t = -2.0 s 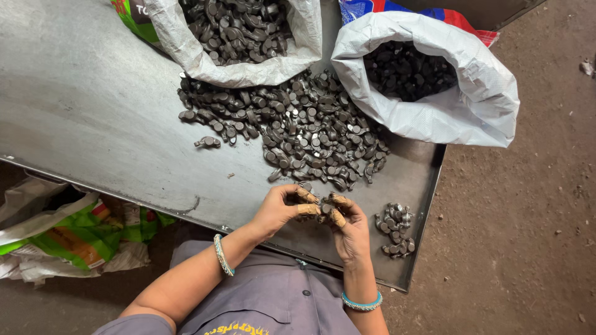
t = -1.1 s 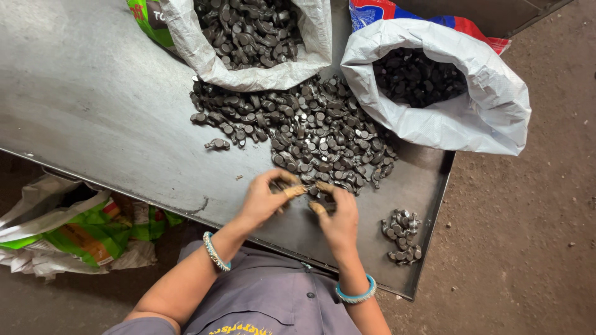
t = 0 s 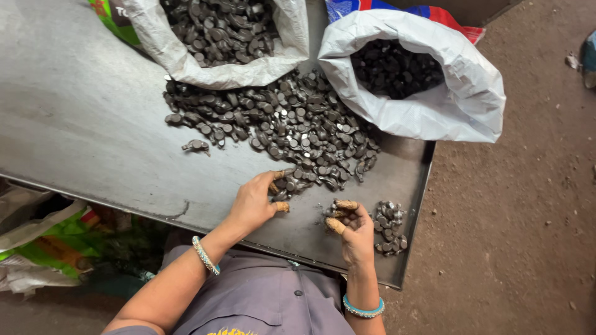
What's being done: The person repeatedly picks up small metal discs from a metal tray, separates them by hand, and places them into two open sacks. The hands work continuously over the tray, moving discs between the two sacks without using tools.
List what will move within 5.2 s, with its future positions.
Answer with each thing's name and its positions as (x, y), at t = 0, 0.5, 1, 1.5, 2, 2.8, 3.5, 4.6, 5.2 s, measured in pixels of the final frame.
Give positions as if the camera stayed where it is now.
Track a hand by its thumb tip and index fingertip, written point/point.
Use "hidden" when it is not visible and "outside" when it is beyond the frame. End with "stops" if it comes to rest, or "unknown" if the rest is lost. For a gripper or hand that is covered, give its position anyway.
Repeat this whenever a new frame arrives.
handful of dark metal discs: (278, 191) (280, 188) (286, 194) (294, 199) (292, 199) (273, 201) (274, 199) (296, 211) (306, 227)
small bunch of dark metal discs: hidden hidden (334, 201) (341, 217) (342, 214) (305, 207) (305, 205) (340, 197) (335, 209)
left hand: (287, 205)/(279, 176) (285, 202)/(276, 176) (295, 211)/(283, 186) (302, 214)/(292, 195) (308, 206)/(300, 195) (281, 190)/(284, 188) (282, 192)/(284, 188) (308, 204)/(308, 203) (319, 208)/(316, 218)
right hand: (330, 220)/(341, 202) (362, 220)/(373, 207) (328, 207)/(336, 197) (347, 213)/(350, 201) (349, 212)/(347, 202) (315, 202)/(310, 189) (313, 211)/(307, 200) (353, 195)/(359, 185) (346, 212)/(351, 201)

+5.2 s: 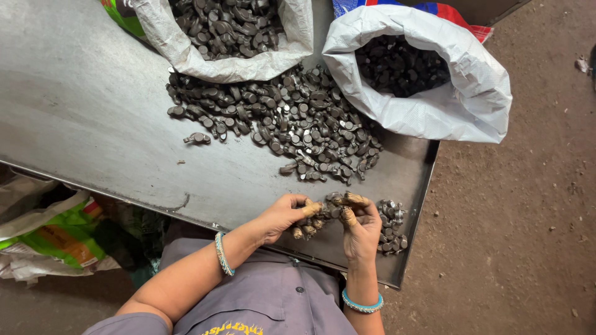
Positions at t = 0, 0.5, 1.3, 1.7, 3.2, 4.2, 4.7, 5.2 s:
handful of dark metal discs: (305, 224) (308, 226) (291, 211) (291, 215) (286, 208) (279, 198) (279, 201) (298, 187)
small bunch of dark metal discs: (335, 207) (331, 212) (341, 199) (337, 210) (348, 210) (331, 215) (344, 211) (347, 207)
left hand: (320, 206)/(317, 215) (316, 206)/(324, 210) (298, 189)/(307, 200) (299, 191)/(309, 203) (288, 184)/(300, 191) (277, 171)/(292, 180) (280, 178)/(291, 186) (295, 160)/(308, 174)
right hand: (347, 210)/(352, 199) (341, 208)/(337, 206) (351, 203)/(355, 192) (353, 208)/(352, 198) (357, 205)/(349, 199) (327, 221)/(334, 210) (351, 217)/(356, 202) (355, 196)/(353, 194)

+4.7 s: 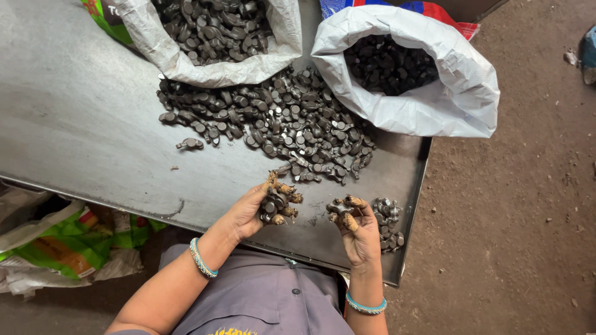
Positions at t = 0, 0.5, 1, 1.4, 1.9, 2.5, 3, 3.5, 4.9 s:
handful of dark metal discs: (276, 203) (293, 188) hidden hidden hidden hidden hidden hidden hidden
handful of dark metal discs: hidden hidden hidden hidden (304, 198) (298, 217) (271, 198) (292, 197) (296, 201)
left hand: (276, 180)/(287, 187) (290, 161)/(303, 175) (351, 131)/(352, 108) (280, 184)/(291, 154) (310, 223)/(313, 192) (308, 204)/(306, 211) (286, 192)/(286, 182) (297, 212)/(295, 183) (306, 199)/(300, 198)
right hand: (347, 216)/(352, 201) (350, 196)/(349, 193) (335, 168)/(345, 149) (326, 194)/(330, 183) (335, 215)/(340, 206) (336, 217)/(329, 212) (308, 207)/(320, 185) (316, 221)/(329, 202) (352, 224)/(351, 214)

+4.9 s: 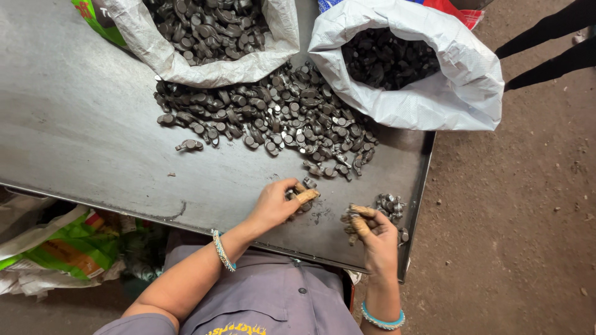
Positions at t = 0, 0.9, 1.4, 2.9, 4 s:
handful of dark metal discs: (299, 198) (300, 212) (295, 209) (292, 199) (292, 202)
left hand: (309, 196)/(303, 195) (307, 201)/(310, 200) (309, 211)/(309, 201) (306, 200)/(308, 189) (308, 203)/(307, 194)
right hand: (355, 219)/(355, 210) (333, 203)/(339, 194) (331, 212)/(337, 199) (344, 206)/(347, 190) (332, 205)/(341, 189)

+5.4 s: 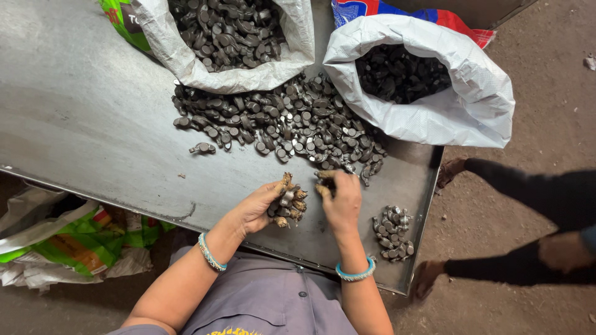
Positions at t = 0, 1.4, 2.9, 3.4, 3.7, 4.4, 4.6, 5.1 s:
handful of dark metal discs: (288, 203) (402, 87) hidden hidden hidden hidden hidden hidden
handful of dark metal discs: hidden hidden (314, 198) (328, 208) (324, 216) (304, 198) (310, 207) (327, 215)
left hand: (287, 179)/(300, 187) (388, 54)/(402, 53) (320, 182)/(327, 186) (337, 200)/(338, 198) (334, 192)/(338, 206) (315, 183)/(318, 188) (321, 196)/(323, 195) (330, 198)/(323, 205)
right hand: (319, 188)/(326, 176) (330, 195)/(333, 180) (350, 180)/(358, 171) (353, 207)/(358, 199) (359, 200)/(358, 196) (337, 197)/(345, 185) (353, 201)/(356, 185) (349, 204)/(346, 195)

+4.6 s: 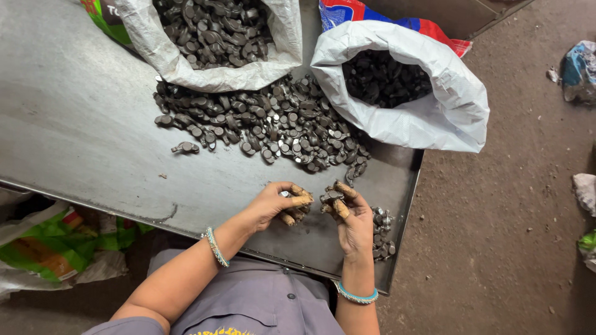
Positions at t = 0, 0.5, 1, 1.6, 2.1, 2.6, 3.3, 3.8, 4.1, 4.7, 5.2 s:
handful of dark metal discs: (295, 207) (311, 216) (297, 201) (298, 184) (287, 191) (282, 204) (299, 214) (286, 207) (297, 222) (294, 218) (270, 204)
left hand: (306, 197)/(308, 196) (315, 199)/(308, 206) (300, 174)/(308, 185) (309, 190)/(304, 162) (298, 194)/(296, 175) (294, 194)/(300, 188) (297, 191)/(309, 201) (287, 187)/(299, 194) (305, 200)/(310, 209) (297, 192)/(306, 208) (270, 176)/(282, 190)
right hand: (338, 202)/(341, 187) (333, 205)/(330, 196) (320, 188)/(324, 176) (314, 197)/(324, 183) (310, 200)/(321, 182) (326, 214)/(335, 195) (315, 200)/(318, 193) (331, 198)/(338, 189) (330, 210)/(335, 202) (324, 204)/(324, 198) (300, 188)/(308, 175)

